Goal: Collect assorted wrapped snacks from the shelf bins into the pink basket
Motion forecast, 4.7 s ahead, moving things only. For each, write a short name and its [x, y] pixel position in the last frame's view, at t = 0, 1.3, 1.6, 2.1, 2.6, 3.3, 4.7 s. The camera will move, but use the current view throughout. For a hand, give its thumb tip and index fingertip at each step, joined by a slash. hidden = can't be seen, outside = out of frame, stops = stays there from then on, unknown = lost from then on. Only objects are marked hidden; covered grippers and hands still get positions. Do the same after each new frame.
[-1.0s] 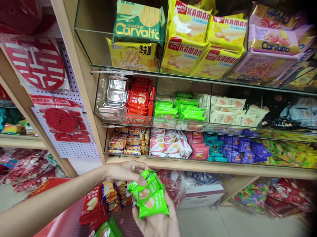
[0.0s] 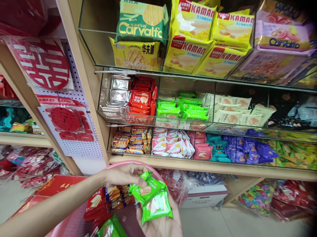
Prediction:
bunch of green snack packets: [153, 197] [151, 198] [152, 199] [159, 201] [156, 198] [148, 196] [109, 236]
left hand: [147, 188]/[152, 180] [152, 192]/[147, 177] [148, 200]/[149, 181] [154, 222]/[159, 197] [152, 212]/[158, 185] [143, 214]/[150, 185] [47, 219]/[48, 206]
right hand: [167, 194]/[157, 189] [163, 194]/[152, 188] [162, 194]/[151, 187] [167, 193]/[152, 187] [166, 193]/[145, 185] [137, 209]/[136, 206] [109, 230]/[113, 215]

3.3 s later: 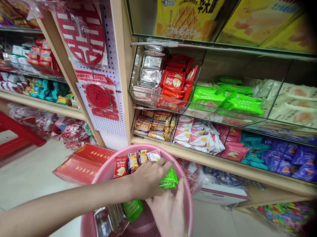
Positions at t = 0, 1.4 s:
bunch of green snack packets: [169, 178] [132, 201]
left hand: [163, 193]/[171, 169] [85, 174]/[84, 165]
right hand: [159, 187]/[158, 184] [132, 196]/[134, 185]

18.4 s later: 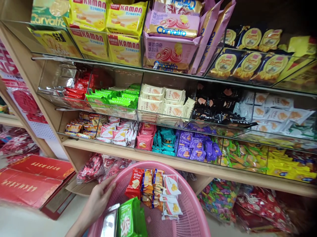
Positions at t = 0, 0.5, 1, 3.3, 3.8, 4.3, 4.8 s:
bunch of cream snack packets: hidden hidden hidden [150, 90] [151, 85] [157, 76] [182, 142]
pink plastic basket: [151, 216] [150, 215] [146, 222] stops
left hand: [118, 182]/[119, 175] [119, 178]/[121, 171] [118, 163]/[120, 154] unknown

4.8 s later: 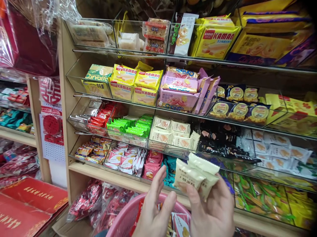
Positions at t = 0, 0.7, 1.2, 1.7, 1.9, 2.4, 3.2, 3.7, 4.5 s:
bunch of cream snack packets: [196, 176] [170, 205] [175, 215] outside outside outside outside outside outside
left hand: [171, 192]/[164, 168] [165, 220]/[162, 196] [170, 235]/[164, 204] outside/[174, 225] outside/[173, 227] outside/[169, 231] [121, 227]/[125, 211] [116, 232]/[121, 218] outside
right hand: [190, 183]/[214, 173] [171, 210]/[176, 198] [175, 227]/[177, 213] outside outside outside outside outside outside

